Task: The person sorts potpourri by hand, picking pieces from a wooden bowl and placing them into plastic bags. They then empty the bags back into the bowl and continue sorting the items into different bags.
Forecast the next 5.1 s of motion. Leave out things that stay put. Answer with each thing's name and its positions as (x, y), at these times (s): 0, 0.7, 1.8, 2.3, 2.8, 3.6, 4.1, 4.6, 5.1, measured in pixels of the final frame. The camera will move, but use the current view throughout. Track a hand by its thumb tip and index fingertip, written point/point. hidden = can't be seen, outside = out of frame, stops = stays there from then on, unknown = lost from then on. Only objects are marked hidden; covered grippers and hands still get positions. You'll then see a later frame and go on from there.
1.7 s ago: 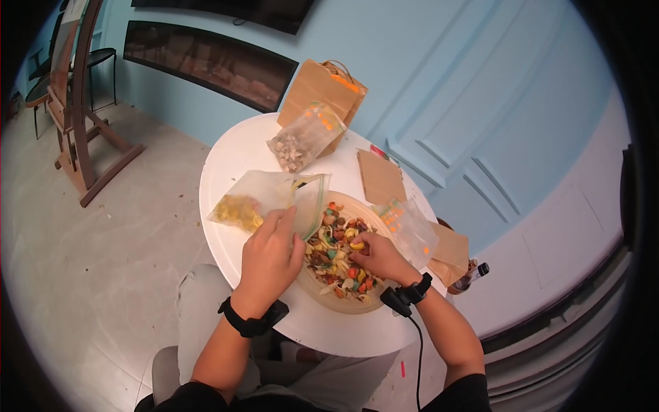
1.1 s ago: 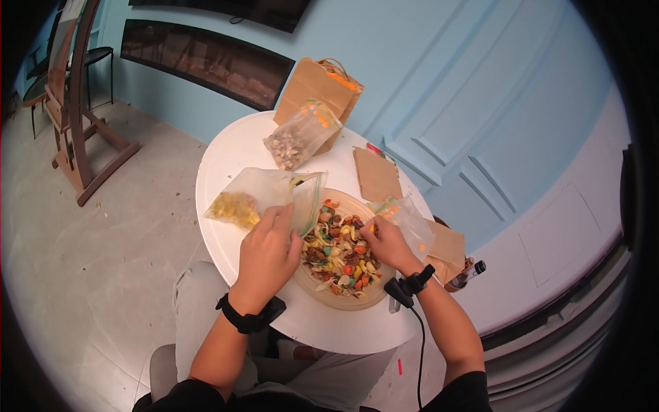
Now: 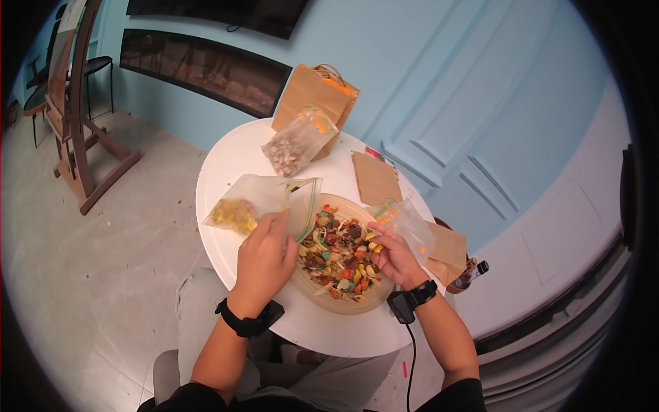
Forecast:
handful of yellow potpourri pieces: (373, 245) (375, 249) (352, 256) (355, 258) (361, 249) hidden hidden hidden hidden
handful of yellow potpourri pieces: hidden hidden hidden hidden hidden hidden hidden (358, 270) (379, 254)
right hand: (373, 236)/(369, 229) (367, 241)/(363, 240) (338, 258)/(342, 257) (340, 262)/(342, 259) (358, 238)/(357, 244) (343, 260)/(344, 259) (358, 264)/(359, 260) (358, 273)/(359, 264) (372, 257)/(370, 258)

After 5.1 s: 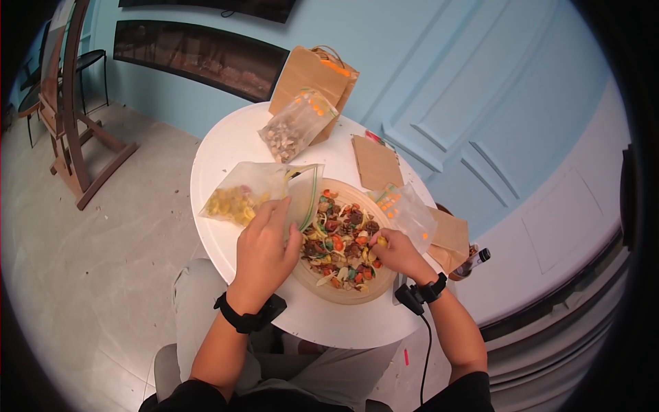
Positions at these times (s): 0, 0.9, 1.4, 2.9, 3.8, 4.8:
handful of yellow potpourri pieces: (381, 241) (374, 244) (371, 247) hidden (363, 252) hidden
right hand: (374, 244)/(372, 246) (366, 247)/(364, 247) (356, 249)/(359, 248) (324, 216)/(324, 221) (358, 235)/(347, 234) (346, 207)/(340, 191)

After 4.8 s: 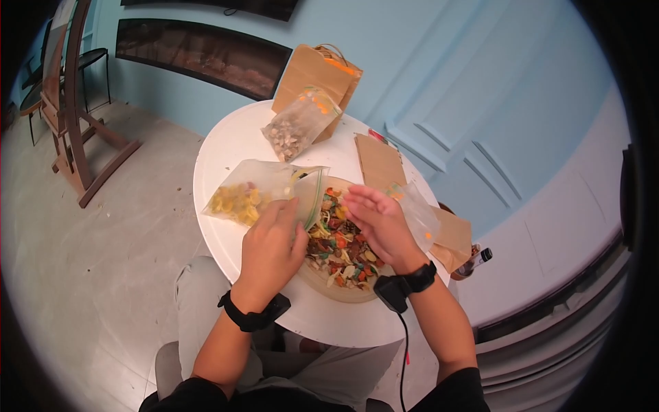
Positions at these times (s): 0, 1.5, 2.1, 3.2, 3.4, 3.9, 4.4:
right hand: (350, 205)/(345, 190) (355, 231)/(351, 218) (355, 220)/(352, 208) (360, 230)/(358, 220) (369, 216)/(368, 214) (367, 225)/(364, 225) (370, 229)/(369, 224)

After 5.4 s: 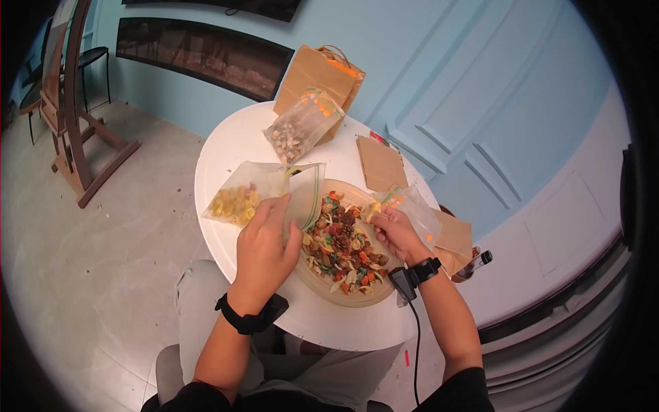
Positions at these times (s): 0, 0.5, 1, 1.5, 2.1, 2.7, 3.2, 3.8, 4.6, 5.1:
pale yellow dried petals: (373, 210) (350, 205) hidden hidden hidden hidden hidden hidden hidden hidden
left hand: (293, 225)/(289, 200) (298, 228)/(294, 199) (289, 227)/(284, 200) (293, 228)/(289, 199) (292, 226)/(288, 198) (272, 216)/(266, 187) (270, 218)/(262, 190) (275, 217)/(266, 190) stops
right hand: (371, 217)/(367, 213) (353, 202)/(341, 197) (357, 236)/(359, 234) (361, 244)/(368, 235) (337, 237)/(339, 222) (338, 218)/(342, 209) (339, 234)/(343, 227) (326, 240)/(327, 227) (364, 246)/(370, 234) (380, 223)/(376, 225)

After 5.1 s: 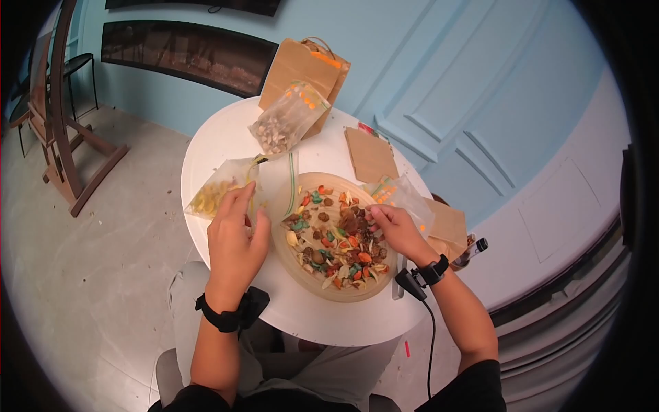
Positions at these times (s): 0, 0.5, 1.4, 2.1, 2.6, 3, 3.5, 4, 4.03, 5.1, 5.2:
right hand: (369, 213)/(366, 216) (362, 271)/(368, 252) (356, 257)/(358, 249) (361, 231)/(355, 226) (356, 236)/(358, 232) (347, 237)/(347, 240) (321, 259)/(324, 248) (358, 220)/(364, 215) (358, 222)/(364, 216) (356, 236)/(358, 223) (351, 237)/(354, 223)

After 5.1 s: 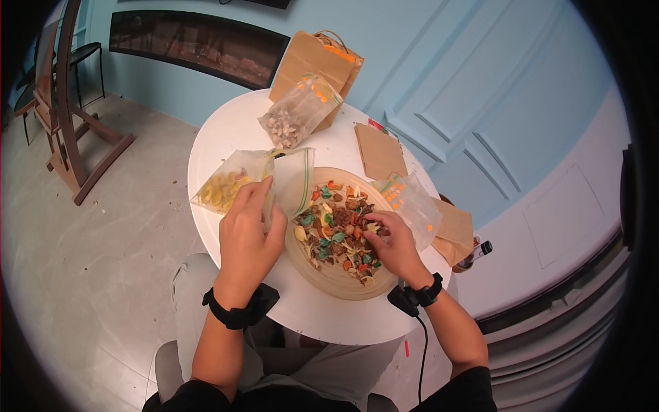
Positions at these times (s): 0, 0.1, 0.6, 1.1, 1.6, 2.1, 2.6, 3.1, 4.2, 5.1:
clear zip bag of yellow potpourri: (256, 177) (257, 177) (255, 177) (254, 176) (257, 176) (259, 175) (259, 175) (256, 174) (271, 170) (296, 116)
left hand: (276, 209)/(270, 179) (275, 208)/(270, 179) (271, 208)/(266, 178) (271, 207)/(265, 177) (274, 208)/(269, 178) (276, 207)/(270, 179) (278, 207)/(270, 178) (277, 206)/(270, 177) (248, 189)/(247, 158) (322, 87)/(304, 75)
right hand: (366, 232)/(368, 219) (361, 233)/(364, 219) (349, 251)/(347, 237) (364, 231)/(365, 211) (367, 221)/(362, 207) (370, 220)/(367, 213) (339, 220)/(339, 215) (379, 245)/(383, 243) (385, 232)/(385, 223) (405, 227)/(393, 226)

